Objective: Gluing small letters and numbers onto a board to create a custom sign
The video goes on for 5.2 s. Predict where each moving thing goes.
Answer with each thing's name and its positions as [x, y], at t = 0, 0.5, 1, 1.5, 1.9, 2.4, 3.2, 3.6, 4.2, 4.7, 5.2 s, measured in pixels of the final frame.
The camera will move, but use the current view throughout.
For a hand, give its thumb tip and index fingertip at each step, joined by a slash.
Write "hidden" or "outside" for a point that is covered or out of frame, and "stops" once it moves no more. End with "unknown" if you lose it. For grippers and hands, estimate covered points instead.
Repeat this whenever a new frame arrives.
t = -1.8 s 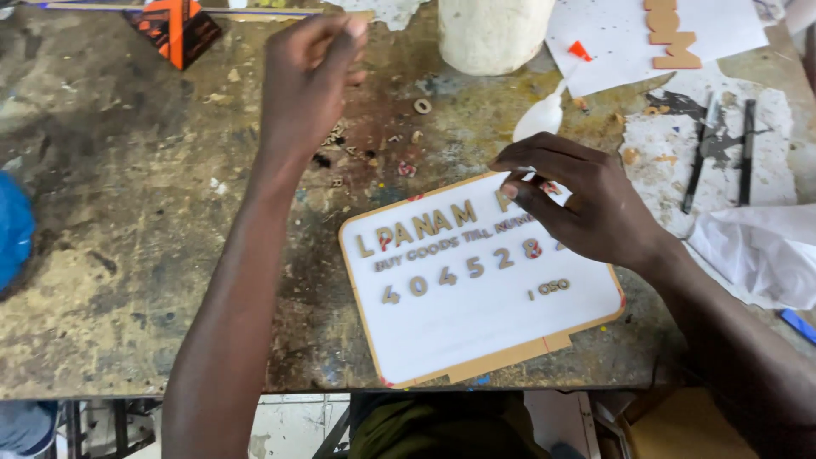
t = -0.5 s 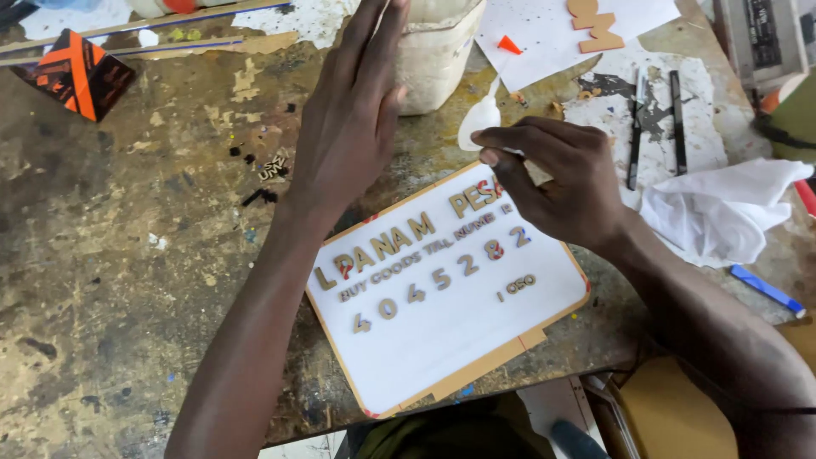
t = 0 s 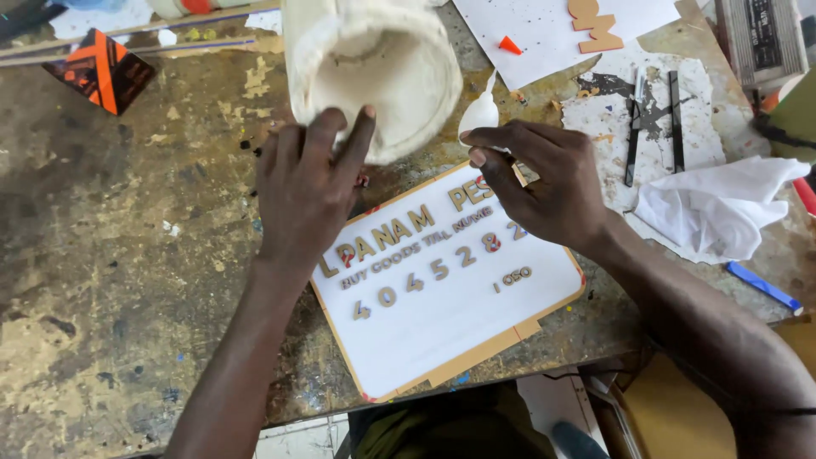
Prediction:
white plastic container: [372, 74] [388, 103] [390, 111] [387, 116] [388, 115] [381, 115] [348, 101] [351, 102] [345, 106] [348, 106] [353, 110]
left hand: [348, 136]/[367, 110] [344, 194]/[378, 151] [347, 190]/[379, 162] [350, 193]/[380, 166] [359, 191]/[386, 170] [372, 195]/[396, 177] [343, 181]/[368, 164] [340, 180]/[368, 163] [333, 181]/[366, 159] [330, 179]/[366, 157] [340, 176]/[363, 154]
right hand: [477, 152]/[468, 140] [452, 174]/[433, 144] [456, 172]/[435, 146] [455, 175]/[441, 141] [461, 169]/[448, 132] [464, 166]/[448, 133] [501, 135]/[486, 122] [503, 144]/[483, 126] [490, 147]/[475, 135] [490, 150]/[470, 142] [485, 155]/[461, 149]

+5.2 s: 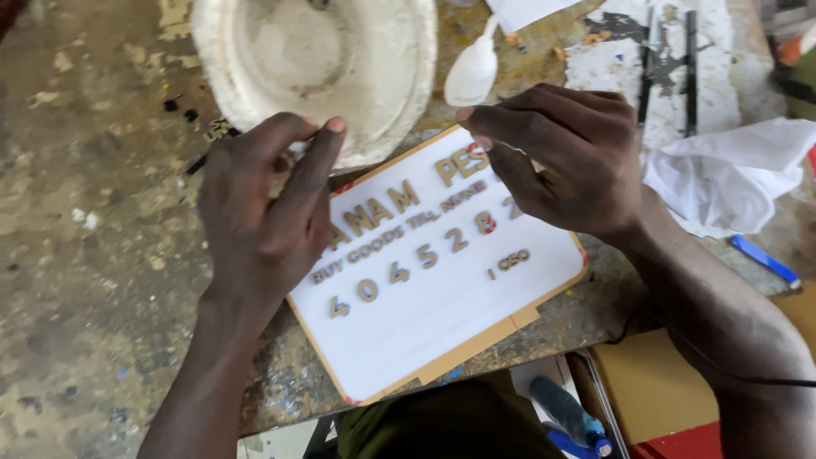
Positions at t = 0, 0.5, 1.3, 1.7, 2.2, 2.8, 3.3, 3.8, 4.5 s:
white plastic container: [316, 61] [337, 84] [29, 58] [100, 21] [52, 2] [178, 19] [188, 21] [154, 14] [267, 17]
left hand: [304, 151]/[335, 123] [300, 141]/[325, 119] [66, 101]/[35, 64] [131, 131]/[132, 87] [122, 107]/[111, 74] [200, 130]/[208, 95] [199, 135]/[215, 102] [182, 129]/[203, 96] [249, 135]/[280, 99]
right hand: [495, 126]/[465, 117] [477, 127]/[459, 125] [476, 133]/[456, 128] [471, 139]/[451, 133] [464, 146]/[444, 140] [461, 152]/[441, 145] [465, 149]/[433, 151] [466, 152]/[435, 153] [456, 158]/[422, 159]

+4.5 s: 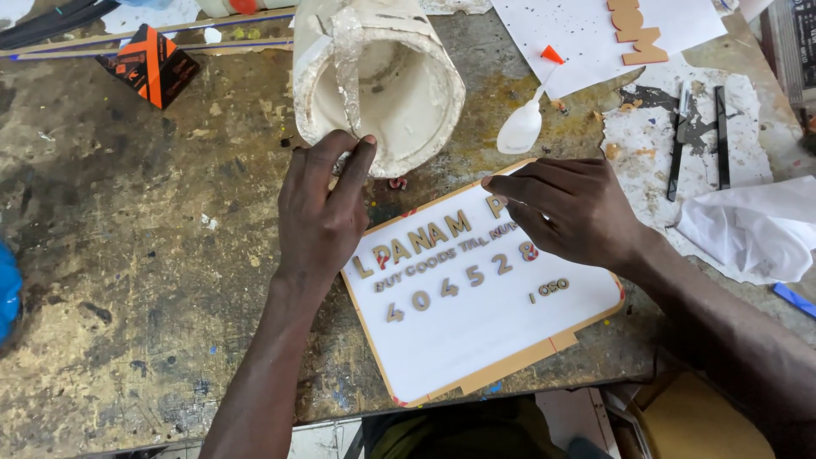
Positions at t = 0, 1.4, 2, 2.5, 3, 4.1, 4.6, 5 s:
white plastic container: [377, 83] [408, 187] [403, 197] [401, 202] [423, 188] [406, 76] [330, 82] [333, 91]
left hand: [348, 163]/[377, 137] [421, 207]/[428, 206] [425, 197]/[431, 206] [424, 235]/[439, 221] [313, 183]/[354, 152] [367, 183]/[334, 84] [380, 175]/[259, 79] [363, 167]/[294, 88]
right hand: [507, 188]/[480, 187] [435, 238]/[467, 125] [431, 243]/[448, 138] [433, 244]/[454, 142] [448, 237]/[485, 123] [438, 161]/[479, 51] [460, 149]/[483, 58] [434, 183]/[430, 96]

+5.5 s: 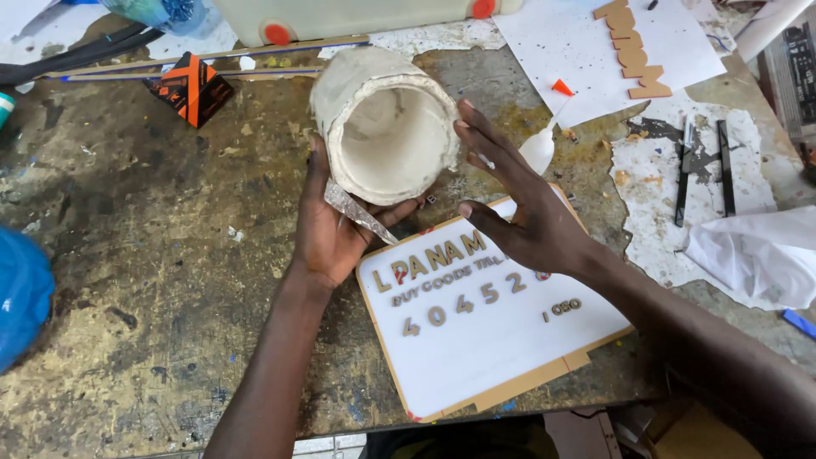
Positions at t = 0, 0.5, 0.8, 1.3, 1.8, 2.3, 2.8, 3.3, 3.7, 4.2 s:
white plastic container: [385, 125] [394, 130] [384, 110] [366, 114] [384, 116] [326, 114] [471, 149] [429, 121] [408, 128] [398, 131]
left hand: [316, 150]/[370, 131] [320, 157]/[380, 140] [328, 174]/[372, 136] [413, 195]/[314, 126] [432, 205]/[343, 128] [260, 162]/[336, 115] [434, 226]/[429, 163] [373, 178]/[411, 156] [335, 167]/[396, 149] [327, 164]/[387, 146]
right hand: [461, 205]/[457, 128] [471, 211]/[479, 135] [475, 201]/[482, 134] [470, 202]/[504, 102] [461, 225]/[485, 138] [458, 236]/[438, 170] [445, 245]/[479, 239] [390, 201]/[399, 190] [389, 176]/[391, 168] [364, 148]/[367, 148]

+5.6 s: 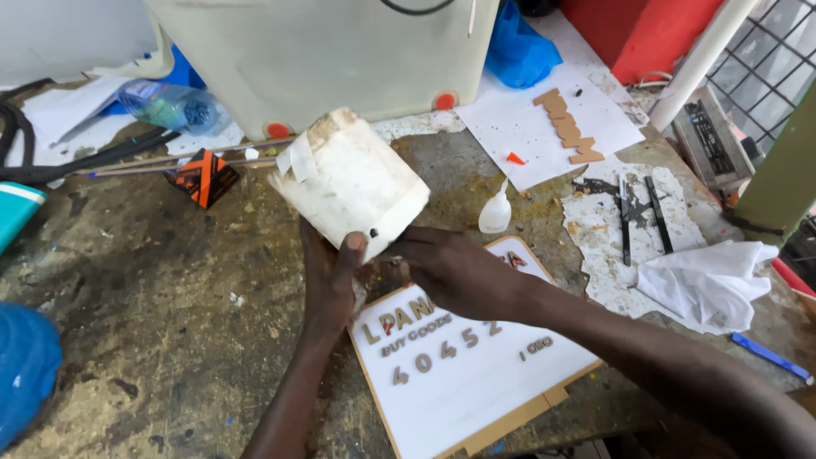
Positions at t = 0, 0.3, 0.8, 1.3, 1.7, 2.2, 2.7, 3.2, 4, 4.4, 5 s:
white plastic container: [351, 182] [349, 186] [351, 189] [323, 135] [327, 159] stops
small white glue bottle: [495, 212] [495, 212] [495, 212] [495, 212] [495, 212] [495, 212] [495, 212] [495, 212] [495, 212] [496, 208] [542, 168]
bunch of small cut-out letters: [339, 249] [339, 249] [339, 249] [339, 249] [339, 249] [373, 253] [384, 247] hidden hidden [362, 261] [376, 256]
left hand: [349, 227]/[308, 194] [379, 227]/[299, 186] [298, 211]/[343, 197] [264, 209]/[315, 203] [309, 222]/[311, 211] [355, 245]/[350, 230] [374, 250]/[371, 225] [420, 225]/[428, 214] [430, 229]/[428, 205] [454, 251]/[452, 237] [491, 271]/[487, 271]
right hand: [399, 265]/[381, 259] [444, 271]/[441, 275] [446, 268]/[426, 261] [453, 265]/[436, 263] [458, 267]/[440, 264] [455, 261]/[442, 265] [458, 259]/[443, 261] [482, 238]/[465, 237] [597, 151]/[581, 143] [496, 220]/[500, 183] [533, 180]/[547, 164]

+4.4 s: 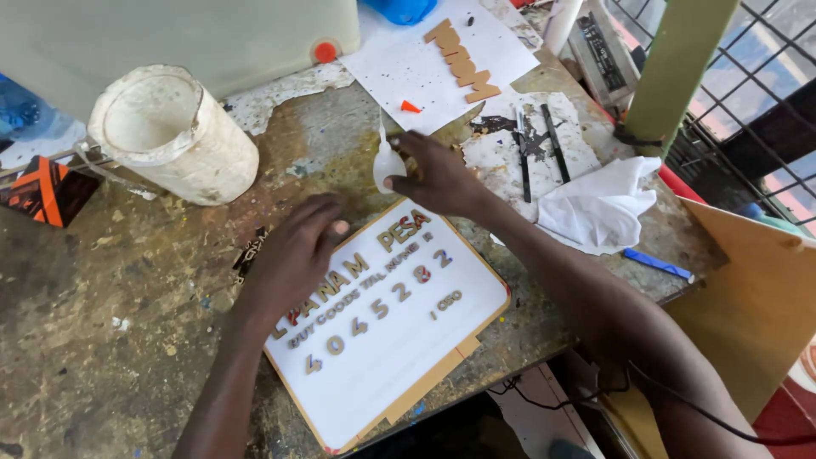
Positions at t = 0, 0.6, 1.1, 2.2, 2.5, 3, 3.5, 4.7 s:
small white glue bottle: [388, 167] [421, 116] [426, 107] [376, 180] [371, 184] [368, 190] [373, 194] [366, 218]
white sign board with letters: [383, 321] [383, 321] [383, 321] [383, 321] [383, 321] [383, 321] [383, 321] [390, 300]
bunch of small cut-out letters: [251, 252] [269, 244] stops
left hand: [345, 224]/[346, 208] [388, 238]/[388, 237] [434, 202]/[428, 203] [218, 288]/[212, 254] [210, 327]/[213, 317] [233, 263]/[243, 262] [277, 319]/[276, 286] [333, 379]/[288, 269]
right hand: [390, 180]/[388, 139] [414, 131]/[425, 111] [418, 124]/[431, 103] [380, 194]/[378, 165] [374, 198]/[369, 174] [371, 204]/[366, 181] [379, 210]/[380, 186] [367, 237]/[367, 211]

